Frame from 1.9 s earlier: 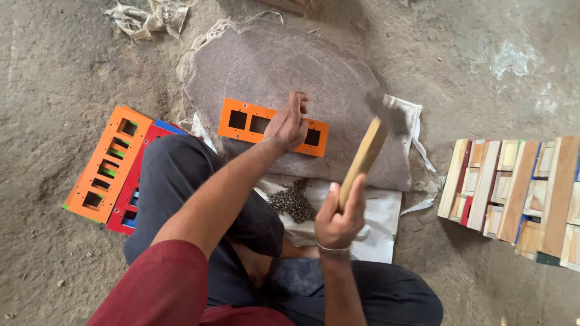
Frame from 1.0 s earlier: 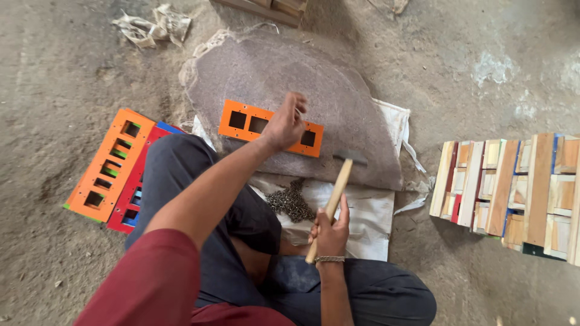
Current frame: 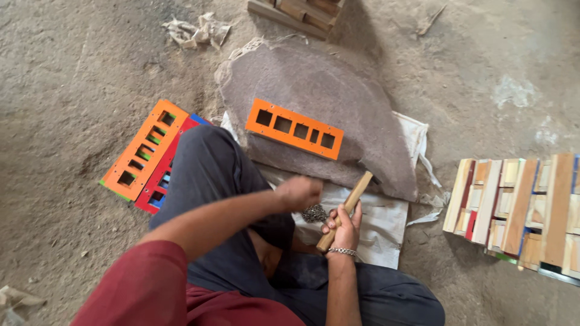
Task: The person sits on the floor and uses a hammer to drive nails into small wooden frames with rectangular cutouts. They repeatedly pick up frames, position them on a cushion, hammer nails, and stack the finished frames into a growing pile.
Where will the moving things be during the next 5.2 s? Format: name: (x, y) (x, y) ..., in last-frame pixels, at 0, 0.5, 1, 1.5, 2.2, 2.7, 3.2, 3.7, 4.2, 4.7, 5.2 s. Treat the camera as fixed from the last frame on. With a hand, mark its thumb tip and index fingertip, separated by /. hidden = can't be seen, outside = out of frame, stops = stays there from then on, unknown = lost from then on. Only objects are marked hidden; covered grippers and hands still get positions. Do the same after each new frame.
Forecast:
hammer with wooden handle: (352, 201) (352, 198) (350, 189) (300, 157) (287, 141) (280, 141) (282, 135) (277, 138) (280, 136) (411, 189) (294, 121)
left hand: (319, 200)/(315, 196) (269, 99)/(273, 98) (270, 106)/(274, 105) (267, 108)/(273, 109) (264, 105)/(271, 98) (265, 107)/(262, 87) (261, 106)/(259, 86) (259, 105)/(257, 84) (260, 106)/(258, 82) (250, 99)/(255, 81) (249, 99)/(252, 80)
right hand: (341, 207)/(356, 195) (339, 205)/(356, 194) (329, 206)/(357, 192) (287, 192)/(310, 168) (278, 175)/(295, 146) (276, 174)/(289, 146) (274, 171)/(288, 144) (273, 172)/(287, 145) (270, 168)/(286, 141) (326, 175)/(376, 173) (275, 156)/(291, 139)

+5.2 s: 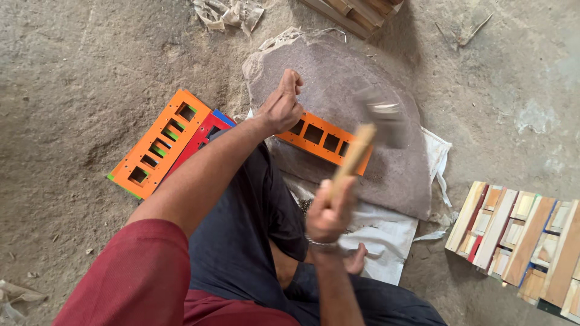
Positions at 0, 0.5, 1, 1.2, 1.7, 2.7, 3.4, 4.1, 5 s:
hammer with wooden handle: (357, 152) (320, 146) (371, 218) (359, 218) (350, 210) (355, 166) (346, 199) (346, 197) (353, 210)
wooden box with orange cutout plate: (324, 139) (324, 140) (327, 145) (343, 153) (362, 162) outside hidden hidden hidden
open wooden box frame: hidden hidden hidden hidden hidden hidden outside outside (327, 138)
left hand: (292, 103)/(299, 84) (292, 105)/(298, 85) (298, 154)/(322, 121) (312, 164)/(317, 127) (326, 171)/(320, 154) outside (412, 104)/(411, 93) outside (337, 136)/(345, 132)
right hand: (327, 182)/(356, 176) (307, 181)/(325, 155) (351, 232)/(379, 220) (345, 225)/(367, 221) (342, 214)/(358, 205) (321, 201)/(329, 189) (338, 203)/(341, 194) (334, 201)/(339, 194) (349, 212)/(344, 211)

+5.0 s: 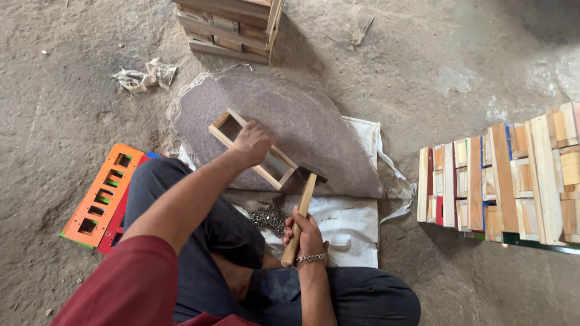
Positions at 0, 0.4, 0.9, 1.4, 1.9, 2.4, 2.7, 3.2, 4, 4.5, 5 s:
hammer with wooden handle: (303, 208) (305, 206) (300, 206) (319, 177) (305, 206) (284, 189) (341, 193) (293, 179) (309, 202) (304, 205) (306, 200)
open wooden box frame: (253, 149) (244, 141) (244, 148) (245, 146) (246, 144) (273, 140) (282, 138) (282, 136) (256, 143) stops
red cutout plate: (120, 213) (120, 213) (120, 213) (120, 213) (120, 213) (120, 213) (120, 213) (120, 213) (113, 218) (119, 202) (115, 196)
left hand: (265, 146)/(273, 141) (248, 145)/(259, 133) (248, 146)/(250, 137) (250, 142)/(251, 137) (249, 150)/(251, 127) (242, 152)/(232, 140) (252, 155)/(242, 146) (251, 154)/(243, 144) (135, 198)/(110, 186) (129, 197)/(106, 184) (134, 190)/(112, 183)
right hand: (297, 210)/(295, 212) (299, 212)/(296, 210) (283, 220)/(288, 219) (297, 205)/(305, 204) (280, 226)/(288, 225) (271, 222)/(282, 214) (273, 199)/(280, 199) (271, 210)/(280, 205) (284, 210)/(289, 217) stops

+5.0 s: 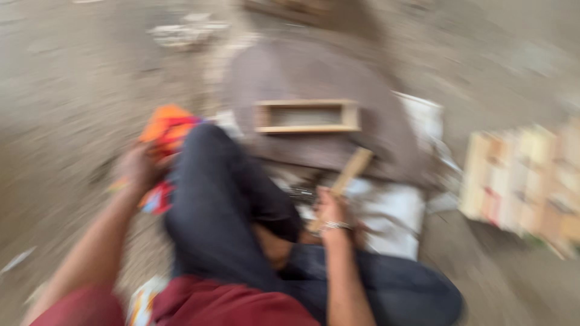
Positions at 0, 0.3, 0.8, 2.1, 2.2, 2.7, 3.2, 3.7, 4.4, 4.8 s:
open wooden box frame: (307, 117) (307, 117) (307, 117) (307, 117) (307, 117) (288, 115) (290, 119) (294, 117) hidden hidden
red cutout plate: (168, 158) (167, 162) (163, 163) (294, 121) (292, 120) (287, 118) (290, 114) stops
left hand: (181, 153)/(161, 143) (181, 149)/(158, 140) (183, 156)/(156, 135) (274, 123)/(241, 100) (275, 121)/(244, 97) (252, 140)/(263, 80) (250, 116)/(264, 86) (261, 123)/(252, 107) (295, 159)/(291, 150) (308, 202)/(310, 199)
right hand: (322, 188)/(325, 192) (324, 185)/(327, 188) (322, 189)/(326, 193) (330, 140)/(366, 119) (323, 145)/(356, 125) (320, 156)/(342, 113) (336, 143)/(336, 102) (317, 142)/(356, 113) (328, 194)/(368, 185) (348, 185)/(343, 182)

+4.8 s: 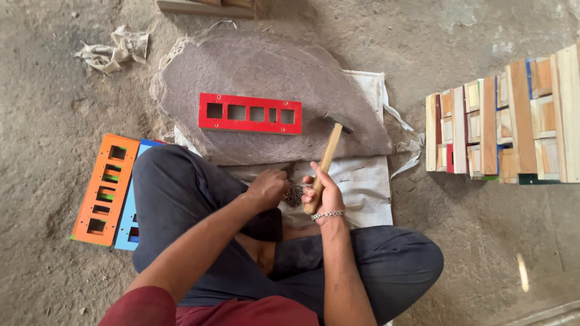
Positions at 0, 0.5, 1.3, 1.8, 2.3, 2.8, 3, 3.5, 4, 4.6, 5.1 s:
hammer with wooden handle: (326, 160) (329, 159) (328, 160) (327, 160) (327, 160) (318, 148) (316, 143) (311, 135) (311, 132) stops
left hand: (286, 195)/(287, 192) (285, 196)/(284, 190) (286, 146)/(288, 141) (290, 102)/(290, 97) (289, 105)/(289, 101) (288, 104)/(290, 101) (290, 104)/(291, 102) (288, 104)/(287, 86) (288, 104)/(284, 80) stops
right hand: (320, 170)/(314, 168) (307, 178)/(323, 172) (305, 176)/(318, 170) (304, 176)/(316, 170) (307, 174)/(315, 171) (307, 174)/(318, 166) (304, 172)/(321, 157) (304, 163)/(323, 142) stops

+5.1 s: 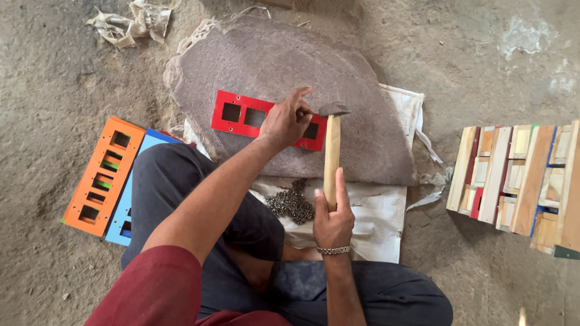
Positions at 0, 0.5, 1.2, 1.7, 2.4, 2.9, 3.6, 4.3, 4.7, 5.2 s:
hammer with wooden handle: (332, 154) (336, 152) (365, 141) (344, 153) (347, 190) stops
red cutout plate: (269, 120) (269, 120) (270, 121) (270, 120) (271, 121) (287, 126) stops
left hand: (308, 117)/(308, 88) (306, 115)/(306, 85) (299, 112)/(302, 88) (299, 111)/(303, 88) (247, 132)/(256, 79) (245, 141)/(265, 80) (292, 211)/(292, 210) (299, 213)/(301, 210) (287, 145)/(286, 145) (255, 95)/(258, 94)
right hand: (318, 191)/(340, 170) (323, 186)/(351, 163) (334, 187)/(364, 170) (323, 185)/(350, 168) (335, 202)/(345, 187) (335, 202)/(340, 190) (335, 200)/(331, 200) stops

